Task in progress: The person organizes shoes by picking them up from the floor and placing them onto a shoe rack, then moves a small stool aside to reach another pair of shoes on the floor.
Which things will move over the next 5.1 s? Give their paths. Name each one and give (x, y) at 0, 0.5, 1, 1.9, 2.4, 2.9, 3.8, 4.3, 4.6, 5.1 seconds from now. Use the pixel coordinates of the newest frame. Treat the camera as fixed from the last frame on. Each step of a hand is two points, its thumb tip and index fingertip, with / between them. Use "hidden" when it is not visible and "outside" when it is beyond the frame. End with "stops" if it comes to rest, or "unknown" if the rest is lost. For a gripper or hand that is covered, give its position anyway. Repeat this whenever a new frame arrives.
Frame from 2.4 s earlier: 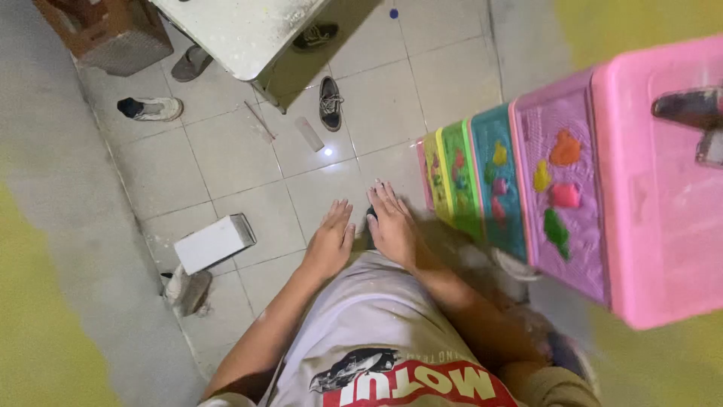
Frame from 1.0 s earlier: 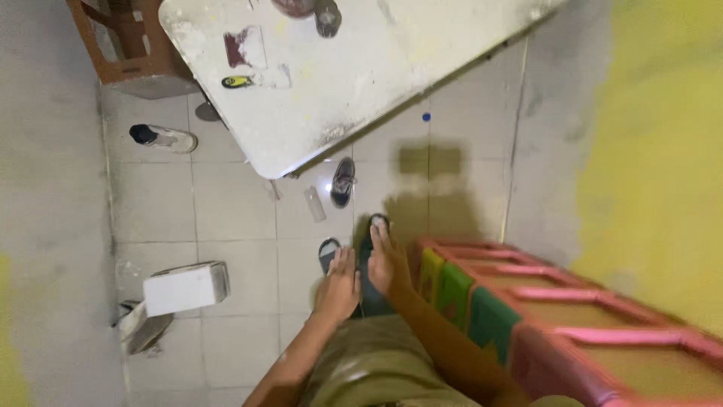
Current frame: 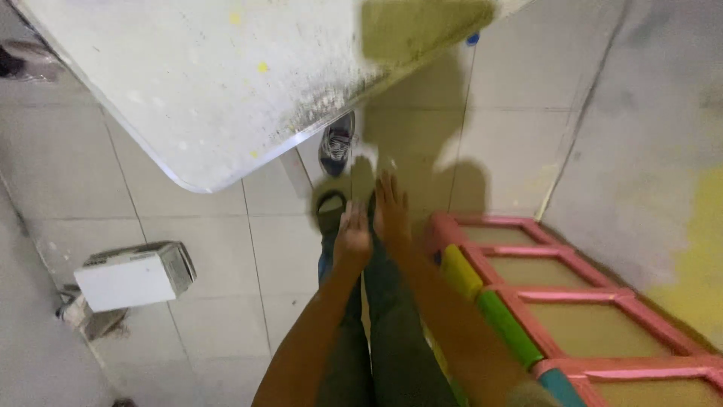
dark sneaker with white laces: (337, 144) (337, 144) (337, 144) (374, 127) (395, 128) (408, 116) stops
left hand: (365, 231)/(361, 205) (360, 186)/(354, 167) (360, 174)/(353, 155) (367, 173)/(366, 152) (371, 170)/(372, 151) (370, 155)/(373, 134) (341, 132)/(334, 115) (334, 154)/(325, 137) (335, 154)/(327, 135) (356, 130)/(352, 107)
right hand: (375, 203)/(378, 179) (359, 165)/(358, 149) (358, 148)/(357, 133) (384, 158)/(385, 155) (395, 170)/(391, 164) (390, 152)/(386, 143) (376, 91)/(376, 77) (388, 89)/(389, 75) (387, 94)/(388, 81) (362, 112)/(362, 99)

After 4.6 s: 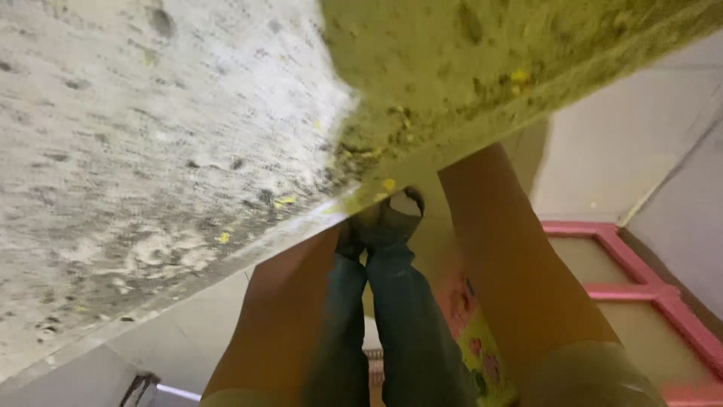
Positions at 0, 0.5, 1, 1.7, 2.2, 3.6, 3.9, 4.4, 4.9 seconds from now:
dark sneaker with white laces: (443, 101) (443, 101) (443, 101) (432, 106) (420, 135) outside outside hidden hidden
dark sneaker with white laces: hidden hidden (378, 71) (376, 92) (370, 119) outside outside outside hidden
left hand: (329, 149)/(315, 120) (358, 113)/(350, 75) (378, 138)/(373, 103) (386, 142)/(386, 129) (363, 173)/(363, 176) outside outside outside outside
right hand: (407, 54)/(410, 27) (367, 85)/(367, 60) (379, 125)/(383, 99) (402, 148)/(398, 119) (379, 177)/(379, 161) outside outside outside unknown

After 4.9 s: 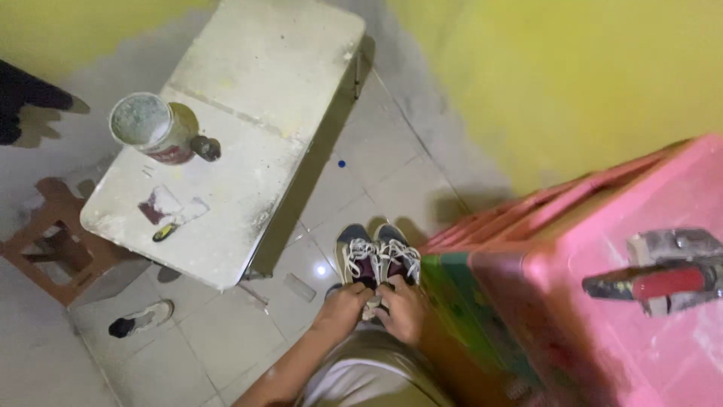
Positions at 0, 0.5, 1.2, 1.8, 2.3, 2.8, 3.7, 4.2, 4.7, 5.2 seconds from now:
dark sneaker with white laces: (396, 256) (404, 303) outside outside outside outside outside outside hidden hidden
dark sneaker with white laces: (358, 257) (363, 287) (452, 388) outside outside outside outside outside hidden hidden
left hand: (360, 308)/(369, 296) (342, 344)/(358, 337) outside outside outside outside outside outside outside outside
right hand: (376, 312)/(378, 292) (357, 353)/(369, 336) outside outside outside outside outside outside stops

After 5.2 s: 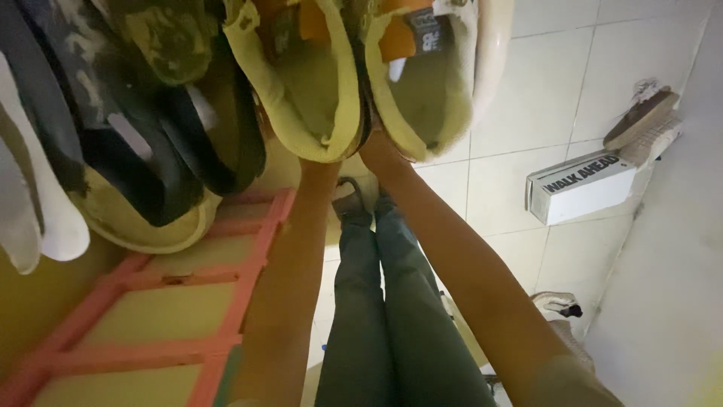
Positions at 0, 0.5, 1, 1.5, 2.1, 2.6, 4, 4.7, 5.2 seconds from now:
left hand: (327, 125)/(325, 102) (330, 124)/(322, 100) (347, 190)/(332, 162) (388, 278)/(374, 249) outside outside outside outside outside
right hand: (362, 115)/(361, 100) (363, 116)/(367, 96) (372, 177)/(376, 144) (402, 278)/(417, 241) outside/(527, 406) outside outside outside outside

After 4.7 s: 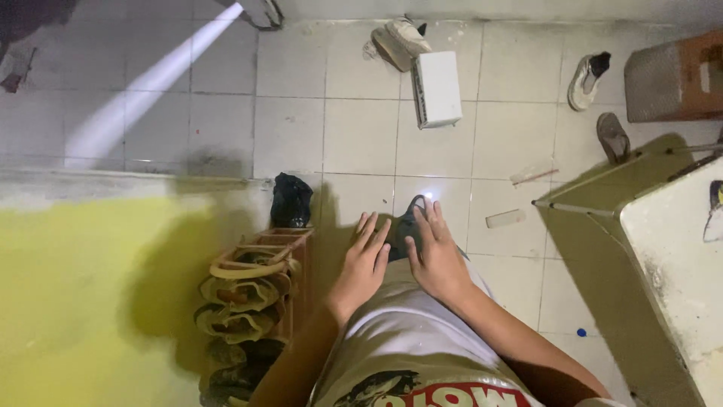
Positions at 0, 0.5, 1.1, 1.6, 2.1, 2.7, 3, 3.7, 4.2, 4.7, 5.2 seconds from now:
left hand: (388, 248)/(389, 222) (420, 199)/(423, 174) (420, 171)/(422, 147) (384, 127)/(389, 107) (383, 77)/(391, 56) (412, 5)/outside (409, 15)/(410, 7) (389, 24)/(392, 19) (395, 45)/(398, 36) (398, 46)/(401, 35) (391, 51)/(394, 38)
right hand: (410, 241)/(418, 209) (442, 198)/(454, 164) (444, 169)/(456, 132) (411, 136)/(426, 97) (404, 92)/(419, 52) (435, 20)/outside (431, 14)/outside (407, 21)/(418, 8) (401, 32)/(408, 20) (402, 44)/(406, 33) (397, 42)/(409, 27)

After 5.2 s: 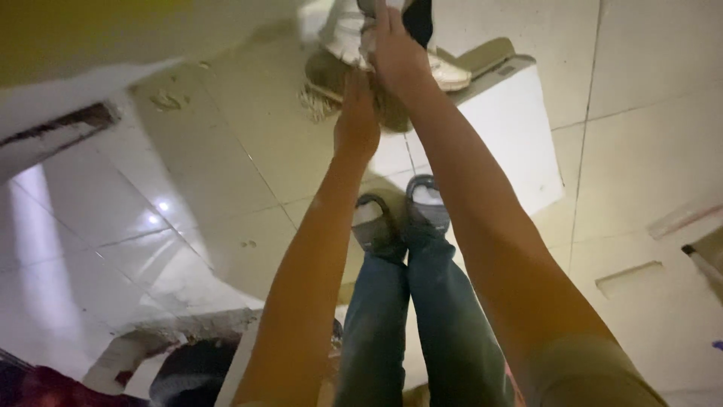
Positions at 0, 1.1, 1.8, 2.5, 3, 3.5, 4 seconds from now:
white sneaker with black sock: (373, 40) (420, 152) (446, 243) outside hidden hidden hidden
left hand: (367, 106)/(364, 70) (383, 216)/(388, 193) (405, 343)/(408, 331) outside outside unknown
right hand: (373, 58)/(388, 3) (415, 206)/(403, 188) (409, 324)/(412, 306) outside outside unknown

